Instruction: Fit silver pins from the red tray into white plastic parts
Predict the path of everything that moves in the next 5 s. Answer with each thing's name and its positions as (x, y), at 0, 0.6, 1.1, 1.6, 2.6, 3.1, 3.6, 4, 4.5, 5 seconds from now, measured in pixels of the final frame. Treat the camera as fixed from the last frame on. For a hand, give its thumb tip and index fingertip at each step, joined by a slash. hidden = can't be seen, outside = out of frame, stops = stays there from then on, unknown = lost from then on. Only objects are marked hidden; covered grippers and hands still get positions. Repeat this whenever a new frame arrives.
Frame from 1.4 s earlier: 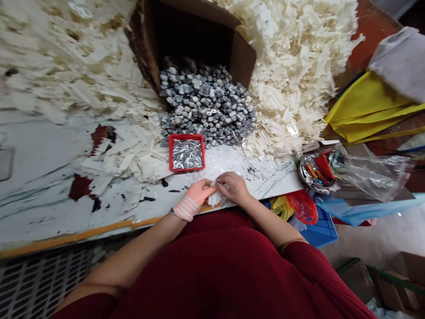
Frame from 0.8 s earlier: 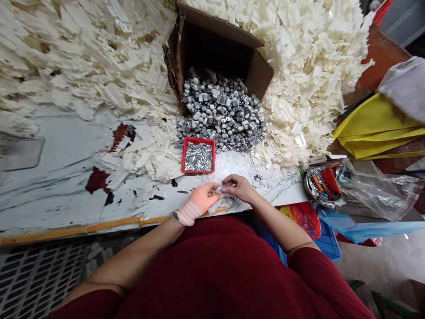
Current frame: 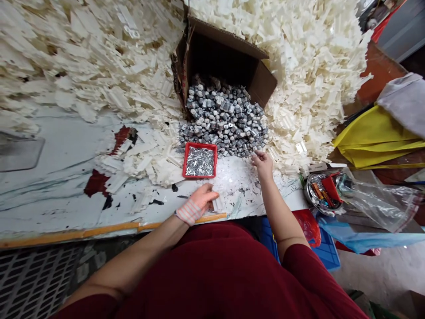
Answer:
white plastic housing: (216, 204) (214, 191) (216, 201) (219, 203) (222, 200) (216, 194) (215, 194) (208, 203) hidden hidden
left hand: (221, 193)/(218, 190) (218, 187)/(211, 183) (221, 192)/(222, 188) (223, 193)/(223, 190) (226, 198)/(225, 187) (221, 196)/(216, 183) (212, 194)/(212, 189) (209, 205)/(205, 202) (131, 213)/(122, 216) (146, 199)/(136, 190)
right hand: (252, 154)/(253, 153) (218, 191)/(220, 191) (272, 167)/(264, 166) (273, 168)/(270, 170) (229, 192)/(231, 198) (216, 206)/(226, 197) (211, 206)/(218, 192) (205, 213)/(212, 204) (201, 189)/(203, 187) (213, 169)/(210, 162)

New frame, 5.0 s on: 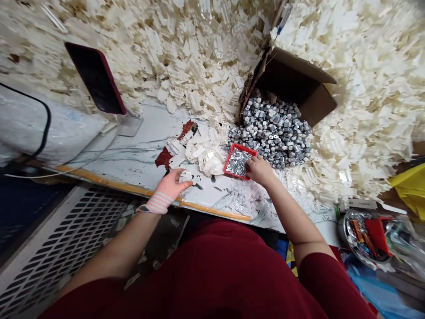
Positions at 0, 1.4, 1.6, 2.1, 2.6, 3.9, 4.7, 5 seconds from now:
white plastic housing: hidden (238, 189) (239, 191) (239, 193) (241, 194) (230, 200) (225, 201) (225, 200)
left hand: (193, 181)/(186, 172) (243, 183)/(239, 180) (244, 184)/(239, 182) (244, 187)/(238, 185) (245, 188)/(239, 184) (233, 195)/(227, 193) (228, 194)/(223, 192) (227, 193)/(223, 190)
right hand: (249, 173)/(247, 166) (245, 176)/(246, 173) (245, 178)/(244, 178) (243, 181)/(242, 181) (243, 182)/(244, 181) (241, 192)/(240, 193) (241, 172)/(236, 169) (248, 169)/(244, 167)

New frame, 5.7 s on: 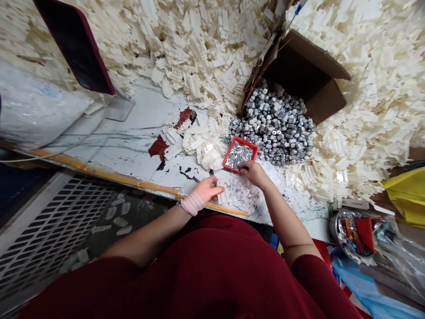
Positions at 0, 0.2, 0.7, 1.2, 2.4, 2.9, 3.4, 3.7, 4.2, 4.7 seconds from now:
white plastic housing: (223, 195) (223, 194) (224, 194) (227, 195) (230, 196) (230, 200) (231, 196) (230, 200) (225, 205) (219, 203)
left hand: (226, 189)/(220, 186) (225, 188)/(220, 185) (228, 188)/(222, 184) (231, 189)/(226, 185) (232, 190)/(226, 189) (232, 195)/(225, 192) (234, 190)/(226, 188) (231, 194)/(224, 192) (227, 199)/(223, 196) (222, 196)/(217, 193)
right hand: (241, 170)/(237, 168) (242, 166)/(239, 162) (246, 168)/(246, 165) (241, 179)/(243, 175) (237, 182)/(240, 178) (234, 188)/(230, 189) (238, 181)/(235, 180) (233, 187)/(229, 188) (237, 193)/(235, 195) (236, 179)/(235, 180)

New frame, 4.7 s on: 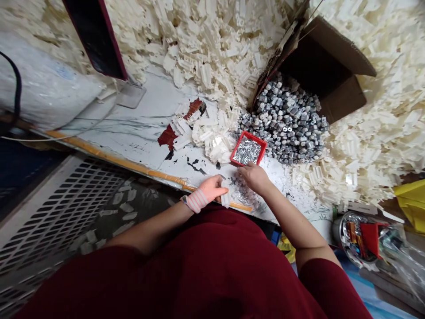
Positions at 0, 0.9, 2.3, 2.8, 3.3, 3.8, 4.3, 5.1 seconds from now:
white plastic housing: (225, 197) (225, 195) (238, 196) (245, 199) (247, 201) (250, 202) (250, 203) (254, 203)
left hand: (228, 190)/(223, 187) (227, 189)/(223, 187) (241, 190)/(235, 187) (250, 193)/(245, 188) (252, 196)/(247, 193) (255, 196)/(249, 192) (256, 198)/(248, 193) (260, 199)/(254, 195)
right hand: (243, 174)/(241, 176) (239, 174)/(239, 175) (245, 184)/(245, 186) (258, 203)/(260, 206) (261, 197)/(260, 199) (258, 193)/(257, 195) (260, 196)/(258, 197) (272, 191)/(270, 192)

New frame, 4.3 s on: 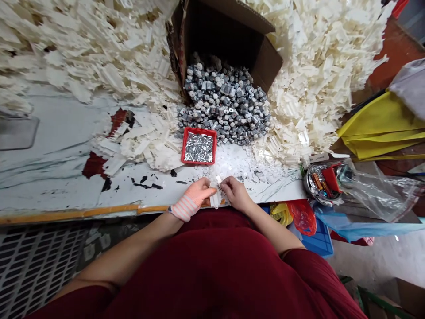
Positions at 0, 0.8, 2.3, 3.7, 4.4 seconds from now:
white plastic housing: (215, 196) (219, 194) (219, 195) (206, 197) (202, 188)
left hand: (218, 189)/(211, 187) (223, 188)/(216, 186) (222, 187)/(219, 186) (210, 189)/(207, 184) (204, 182)/(202, 178)
right hand: (223, 185)/(223, 187) (237, 175)/(236, 176) (259, 174)/(259, 174) (236, 132)/(236, 131) (226, 109)/(223, 105)

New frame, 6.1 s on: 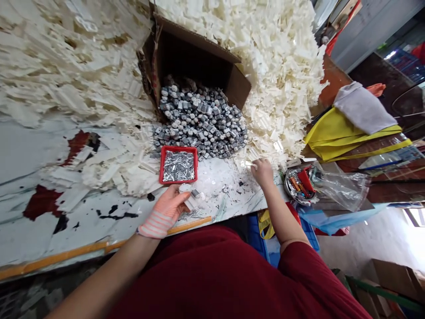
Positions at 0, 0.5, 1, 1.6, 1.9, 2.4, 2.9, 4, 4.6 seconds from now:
white plastic housing: (189, 198) (192, 202) (189, 204) (190, 204) (191, 203) (191, 203) (192, 203) (188, 205) (177, 199)
white plastic cover: hidden hidden (240, 163) (231, 177) (201, 200) (195, 195) (194, 197) (187, 203) (177, 196)
left hand: (194, 191)/(188, 189) (196, 194)/(190, 191) (192, 196)/(187, 193) (192, 195)/(188, 193) (193, 195)/(187, 193) (197, 203)/(192, 193) (200, 203)/(196, 194) (187, 213)/(188, 197) (183, 206)/(180, 192)
right hand: (249, 167)/(248, 165) (260, 152)/(259, 152) (248, 152)/(250, 154) (229, 170)/(231, 173) (202, 197)/(207, 198) (198, 195)/(204, 200) (193, 194)/(203, 200) (187, 207)/(188, 205) (186, 199)/(184, 197)

